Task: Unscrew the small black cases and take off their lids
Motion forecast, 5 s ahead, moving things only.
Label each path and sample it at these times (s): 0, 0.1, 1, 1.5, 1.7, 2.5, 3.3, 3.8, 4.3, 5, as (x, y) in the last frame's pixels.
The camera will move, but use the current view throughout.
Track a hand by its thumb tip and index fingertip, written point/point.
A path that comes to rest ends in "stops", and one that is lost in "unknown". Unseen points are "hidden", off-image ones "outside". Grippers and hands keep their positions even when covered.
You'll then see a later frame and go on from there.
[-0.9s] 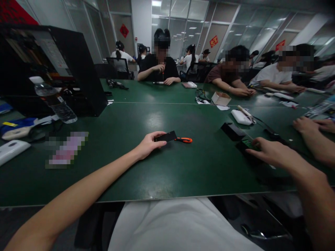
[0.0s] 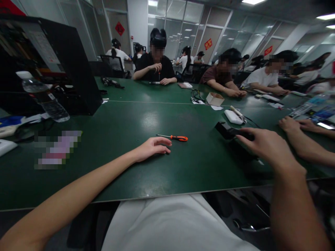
flat black case lid: (242, 134) (247, 138) (246, 145) (242, 144) (245, 146) (245, 146) (245, 146) hidden hidden hidden
small black case body: (224, 131) (224, 131) (224, 131) (224, 131) (224, 131) (224, 131) (157, 138) (161, 149) stops
flat black case lid: (227, 127) (227, 127) (227, 127) (227, 127) (227, 127) (227, 127) (155, 134) (160, 145) stops
orange and black screwdriver: (176, 137) (176, 137) (176, 137) (176, 137) (176, 137) (176, 137) (176, 137) (176, 137) (190, 148) (177, 127)
left hand: (169, 149)/(172, 144) (169, 149)/(172, 146) (168, 150)/(172, 149) (169, 151)/(172, 150) (169, 151)/(172, 150) (170, 151)/(172, 150) (155, 136)/(155, 130) (165, 149)/(164, 142) (167, 151)/(167, 144) (167, 151)/(168, 144)
right hand: (234, 136)/(237, 133) (244, 139)/(248, 138) (245, 143)/(242, 143) (233, 133)/(238, 140) (243, 126)/(246, 133) (235, 124)/(236, 127) (165, 148)/(158, 132) (194, 147)/(197, 147) (199, 151)/(198, 150) (182, 126)/(181, 125)

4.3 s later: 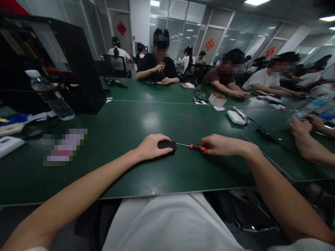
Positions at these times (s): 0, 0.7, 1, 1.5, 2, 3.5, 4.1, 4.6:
orange and black screwdriver: (195, 147) (185, 126) (181, 127) (178, 128) (175, 129) (170, 130) (188, 130) (198, 134)
left hand: (172, 150)/(171, 143) (172, 150)/(172, 143) (172, 150)/(172, 143) (163, 153)/(167, 147) (163, 154)/(166, 147) (165, 153)/(169, 146) (176, 152)/(173, 144) (176, 151)/(173, 144)
right hand: (203, 151)/(202, 150) (188, 125)/(186, 124) (185, 129)/(180, 126) (178, 130)/(172, 129) (175, 132)/(172, 133) (167, 135)/(163, 132) (188, 130)/(186, 130) (201, 133)/(200, 133)

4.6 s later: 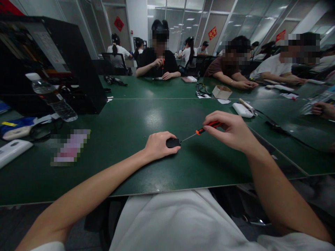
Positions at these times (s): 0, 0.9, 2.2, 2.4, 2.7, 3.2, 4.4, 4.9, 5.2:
orange and black screwdriver: (202, 130) (201, 132) (203, 139) (194, 138) (186, 139) (185, 138) (181, 137) stops
left hand: (179, 148)/(176, 140) (179, 148)/(176, 141) (181, 150)/(176, 140) (181, 150)/(177, 140) (177, 150)/(177, 139) (167, 147)/(167, 139) (168, 146)/(167, 138) (169, 147)/(168, 138) (169, 144)/(168, 137)
right hand: (205, 128)/(204, 128) (204, 129)/(204, 130) (200, 137)/(207, 139) (193, 134)/(200, 139) (185, 135)/(190, 140) (187, 140)/(188, 138) (184, 140)/(178, 135) (180, 141)/(175, 138) (182, 141)/(178, 138)

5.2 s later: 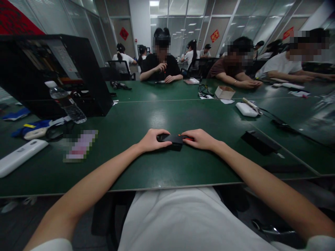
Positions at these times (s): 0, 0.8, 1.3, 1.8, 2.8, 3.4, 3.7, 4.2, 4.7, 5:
small black case body: (171, 144) (170, 143) (170, 143) (169, 143) (240, 114) (238, 122) stops
flat black case lid: (171, 139) (160, 128) (157, 124) (160, 124) (163, 126) (167, 131) (171, 136) (193, 122) (240, 118) (238, 118)
orange and black screwdriver: (183, 137) (183, 134) (180, 137) (179, 139) (176, 145) stops
left hand: (171, 143)/(170, 136) (161, 121)/(165, 131) (159, 120)/(160, 125) (163, 127)/(163, 124) (164, 127)/(165, 125) (167, 135)/(169, 129) (171, 138)/(170, 135) (170, 135)/(172, 130) (170, 140)/(174, 139) (171, 141)/(174, 141)
right hand: (184, 140)/(180, 137) (186, 137)/(184, 134) (184, 135)/(181, 132) (169, 152)/(167, 137) (236, 116)/(247, 115) (234, 121)/(245, 119) (202, 115)/(195, 114) (198, 125)/(195, 122) (239, 119)/(244, 117) (240, 120)/(242, 118)

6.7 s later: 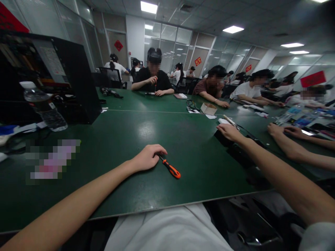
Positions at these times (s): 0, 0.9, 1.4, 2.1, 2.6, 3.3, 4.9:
small black case body: (239, 156) (198, 154) (161, 159) stops
flat black case lid: hidden (198, 149) (162, 154) stops
orange and black screwdriver: (169, 167) (178, 138) (180, 136) (186, 131) (179, 132) (180, 133) hidden
left hand: (156, 157)/(167, 156) (158, 143)/(161, 144) (162, 145)/(164, 145) (166, 159)/(168, 151) (166, 159)/(168, 151) (167, 159)/(169, 151) (162, 162)/(167, 153)
right hand: (216, 128)/(219, 132) (199, 157)/(197, 152) (172, 136)/(173, 133) (172, 130)/(175, 129) (170, 132)/(171, 126) (173, 133)/(173, 130) (162, 137)/(161, 139)

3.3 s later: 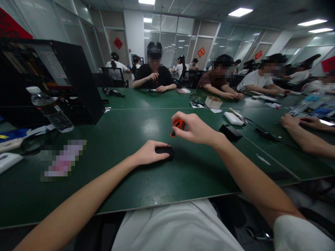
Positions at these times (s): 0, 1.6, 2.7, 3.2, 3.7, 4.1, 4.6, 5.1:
orange and black screwdriver: (175, 130) (168, 136) (161, 137) (163, 137) (190, 128) (190, 133) (181, 140) (176, 141)
right hand: (175, 130)/(174, 127) (163, 135)/(162, 136) (160, 142)/(151, 138) (159, 136)/(156, 137) (187, 118)/(188, 118) (188, 121)/(188, 122) (180, 127)/(183, 137) (176, 129)/(180, 140)

